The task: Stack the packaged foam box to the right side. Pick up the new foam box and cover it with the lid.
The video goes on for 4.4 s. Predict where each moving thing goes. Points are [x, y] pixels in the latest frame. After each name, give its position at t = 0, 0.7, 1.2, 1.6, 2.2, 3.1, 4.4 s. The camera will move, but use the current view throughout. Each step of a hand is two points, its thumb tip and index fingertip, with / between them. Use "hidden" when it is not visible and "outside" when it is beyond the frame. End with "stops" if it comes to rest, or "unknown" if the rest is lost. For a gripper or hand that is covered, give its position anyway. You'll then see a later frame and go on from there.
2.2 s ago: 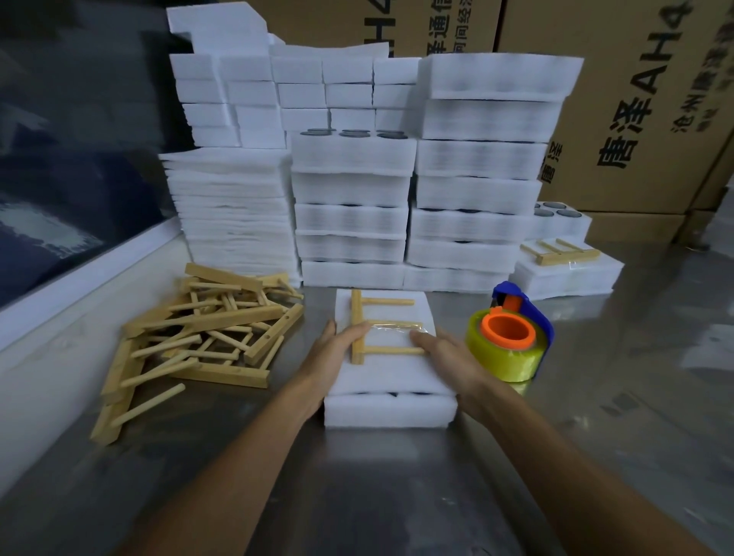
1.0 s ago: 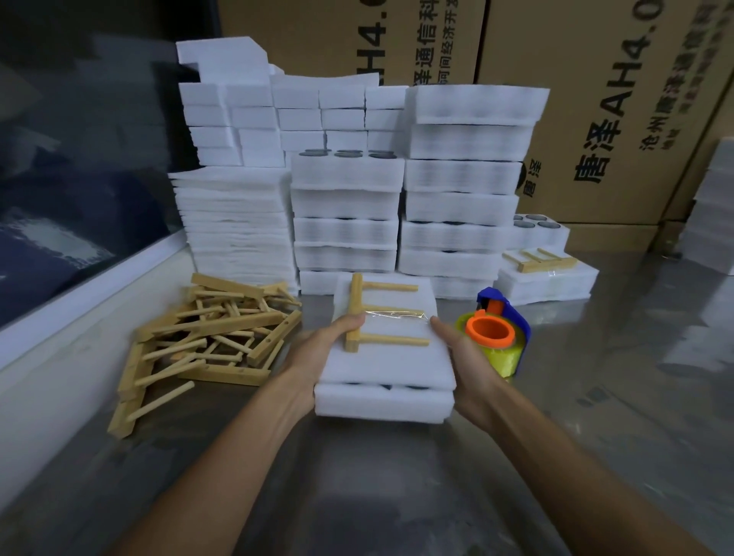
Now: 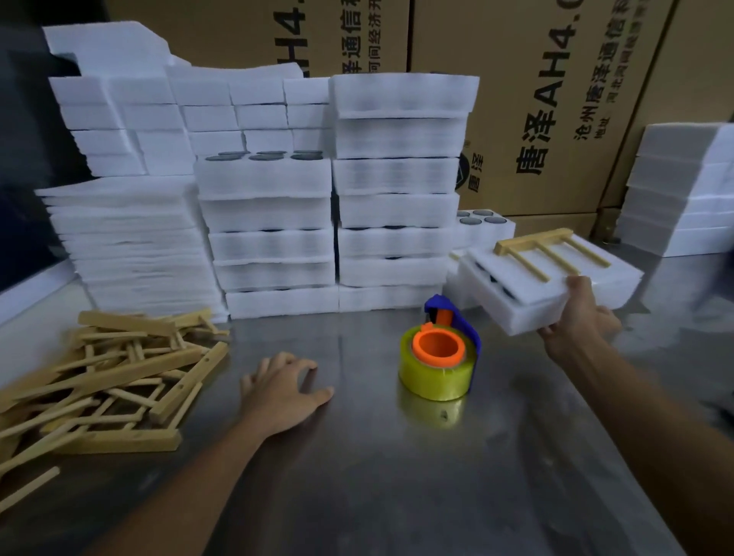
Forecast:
white foam package with taped wooden frame: [546, 279] [517, 243] [511, 241] stops
white foam tray holding six glass cups: [265, 175] [265, 175] [265, 175] [265, 175] [265, 175] [265, 175] [235, 197]
left hand: [332, 382]/[316, 362] [335, 374]/[313, 363] [337, 371]/[312, 365] [337, 371]/[311, 365] [337, 369]/[314, 364] [230, 216]/[194, 191] [165, 195]/[146, 208]
right hand: [566, 272]/[585, 293] [517, 231]/[544, 263] [515, 226]/[526, 261] [501, 222]/[518, 255] [476, 247]/[484, 269] [311, 192]/[331, 183] [319, 185]/[315, 184]

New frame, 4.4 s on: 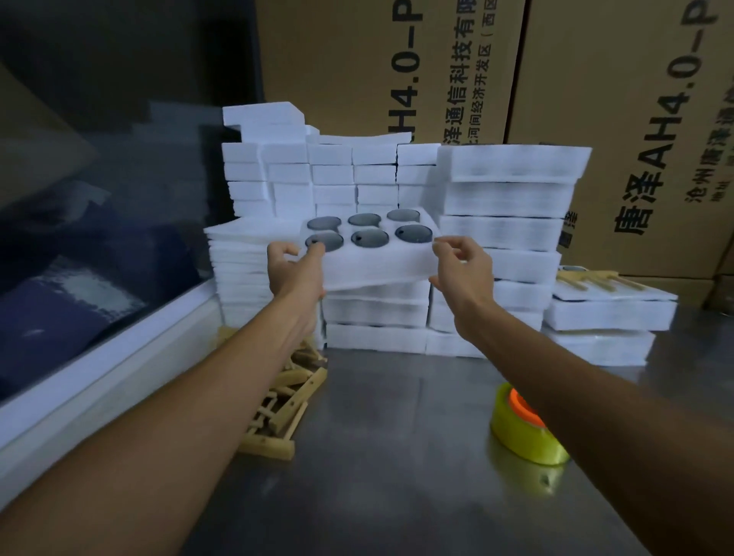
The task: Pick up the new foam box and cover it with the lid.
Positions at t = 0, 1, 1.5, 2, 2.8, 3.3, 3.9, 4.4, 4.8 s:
white foam tray holding six glass cups: [369, 246] [395, 419] [409, 417] [393, 421] [399, 418] [400, 442] stops
thin white foam lid sheet: [255, 227] [255, 227] [255, 227] [255, 227] [255, 227] [255, 227] [264, 226] [257, 213] [354, 285]
left hand: [315, 241]/[300, 250] [337, 414]/[322, 417] [381, 399]/[338, 384] [353, 413]/[359, 389] [317, 339]/[323, 328] [290, 244]/[286, 213] [280, 230]/[284, 238] [288, 224]/[289, 213] [314, 336]/[321, 315]
right hand: [440, 241]/[436, 240] [461, 417]/[466, 436] [411, 431]/[428, 452] [400, 449]/[412, 477] [431, 378]/[432, 377] [446, 365]/[443, 367] [445, 360]/[439, 366] [445, 380]/[443, 386] [473, 380]/[470, 384]

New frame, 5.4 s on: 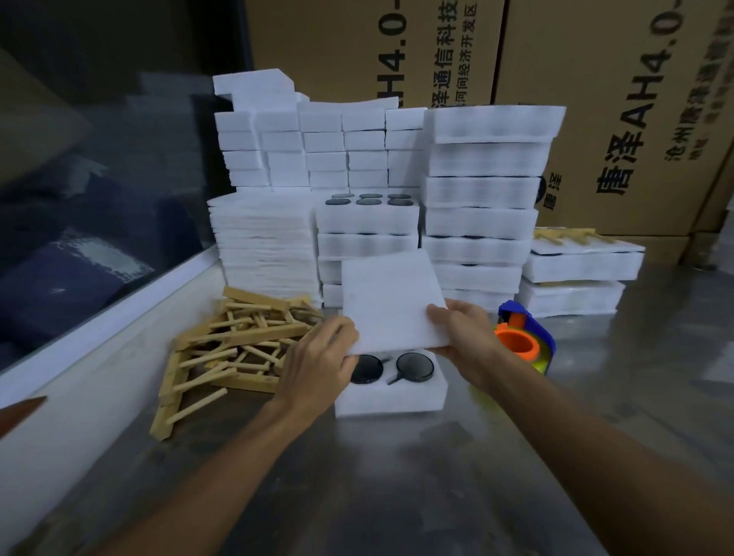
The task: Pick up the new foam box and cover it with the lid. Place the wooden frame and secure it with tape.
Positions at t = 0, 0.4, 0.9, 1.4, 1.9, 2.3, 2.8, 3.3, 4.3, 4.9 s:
thin white foam lid sheet: [392, 300] [385, 340] stops
wooden frame with three pegs: [267, 334] [267, 334] [267, 334] [267, 334] [267, 334] [267, 334] [267, 334] [267, 333] [290, 273] [371, 316]
left hand: [339, 357]/[348, 345] [340, 376]/[349, 361] [348, 349]/[348, 351] [376, 343]/[347, 319] [378, 336]/[342, 309] [379, 338]/[345, 313] [353, 318]/[350, 324] [272, 333]/[270, 319] [288, 273]/[286, 269] [352, 314]/[351, 317]
right hand: [429, 308]/[423, 306] [413, 340]/[431, 329] [411, 344]/[427, 336] [402, 337]/[410, 321] [395, 334]/[409, 314] [399, 338]/[412, 319] [398, 340]/[412, 320] [394, 340]/[380, 323] [394, 341]/[381, 324] [417, 335]/[413, 315]

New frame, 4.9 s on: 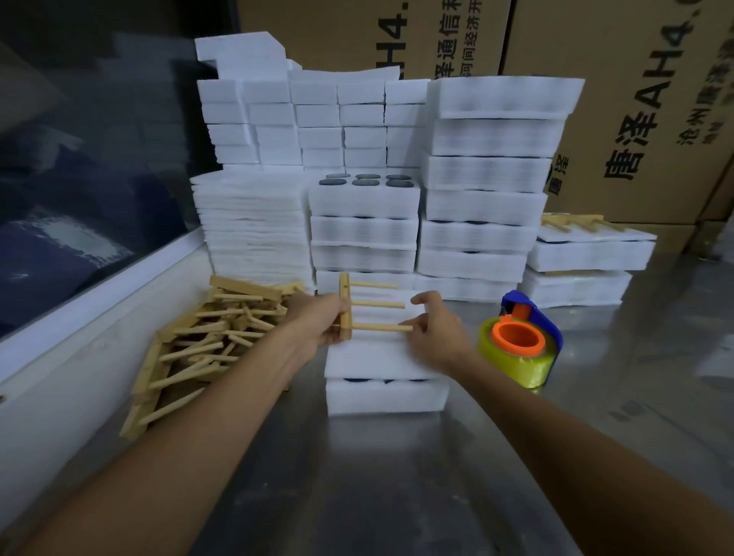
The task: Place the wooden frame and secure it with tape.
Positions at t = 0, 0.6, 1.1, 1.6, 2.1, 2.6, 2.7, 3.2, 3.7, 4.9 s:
wooden frame with three pegs: [367, 306] [378, 317] [374, 321] [373, 321] [372, 323] [374, 323] [378, 323] [378, 322] [371, 330] [371, 330]
blue and orange tape dispenser with yellowish tape: [520, 344] [520, 344] [520, 344] [520, 344] [520, 344] [520, 344] [520, 344] [516, 343] [472, 283] [437, 281]
left hand: [347, 304]/[346, 307] [366, 309]/[354, 327] [367, 312]/[352, 314] [360, 311]/[366, 297] [360, 316]/[358, 295] [383, 314]/[361, 304] [398, 322]/[364, 304] [399, 325]/[363, 300] [388, 296]/[360, 296] [412, 287]/[403, 271]
right hand: [416, 327]/[412, 306] [399, 326]/[402, 341] [388, 330]/[401, 347] [394, 331]/[395, 313] [390, 331]/[394, 315] [388, 332]/[393, 316] [415, 316]/[428, 302] [522, 340]/[547, 350] [487, 269]/[497, 276] [452, 297]/[446, 281]

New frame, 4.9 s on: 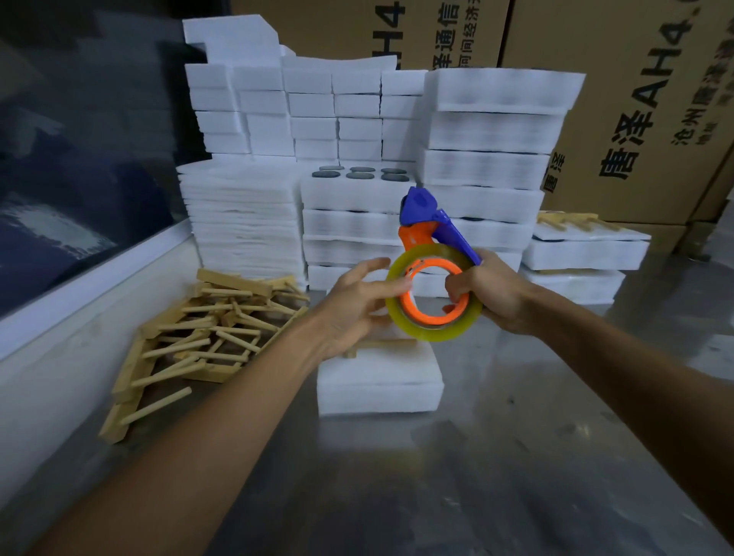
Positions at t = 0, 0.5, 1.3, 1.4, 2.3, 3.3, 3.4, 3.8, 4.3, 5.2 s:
blue and orange tape dispenser with yellowish tape: [434, 279] [423, 282] [422, 286] [420, 288] [438, 279] [417, 297] stops
left hand: [407, 284]/[398, 268] [368, 276]/[382, 275] [357, 288]/[366, 289] [350, 288]/[359, 288] [285, 280]/[291, 285] [294, 336]/[300, 348] [301, 341]/[306, 352] [327, 341]/[320, 352] [315, 334]/[321, 344] [384, 331]/[363, 293]
right hand: [448, 296]/[441, 279] [437, 304]/[423, 251] [436, 307]/[418, 251] [434, 307]/[414, 252] [460, 297]/[427, 245] [430, 301]/[396, 265] [430, 301]/[395, 265] [426, 300]/[391, 266] stops

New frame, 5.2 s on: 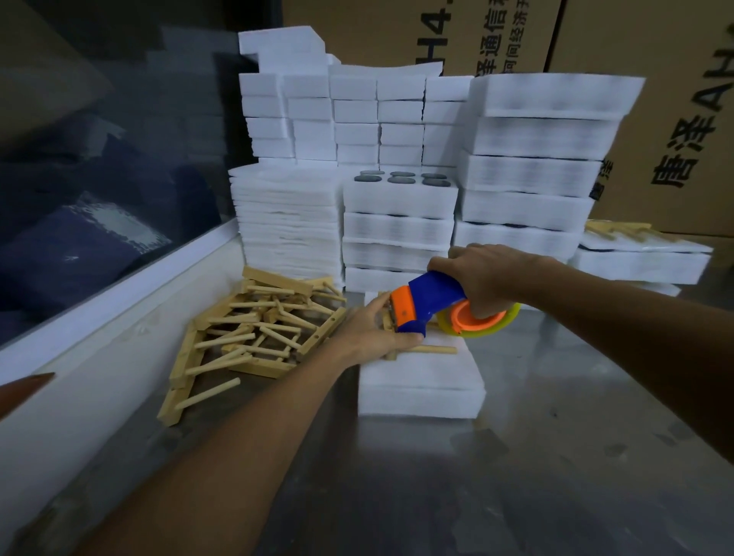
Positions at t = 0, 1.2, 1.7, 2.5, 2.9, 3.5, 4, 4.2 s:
wooden frame with three pegs: [407, 338] [409, 325] stops
blue and orange tape dispenser with yellowish tape: [459, 304] [579, 322] [541, 337] [523, 337] [543, 357] [560, 317] [549, 340] [547, 345]
right hand: [465, 308]/[429, 269] [597, 331]/[554, 278] [538, 339]/[512, 305] [523, 324]/[489, 323] [556, 350]/[535, 339] [553, 314]/[549, 289] [559, 347]/[562, 343] [557, 348]/[565, 349]

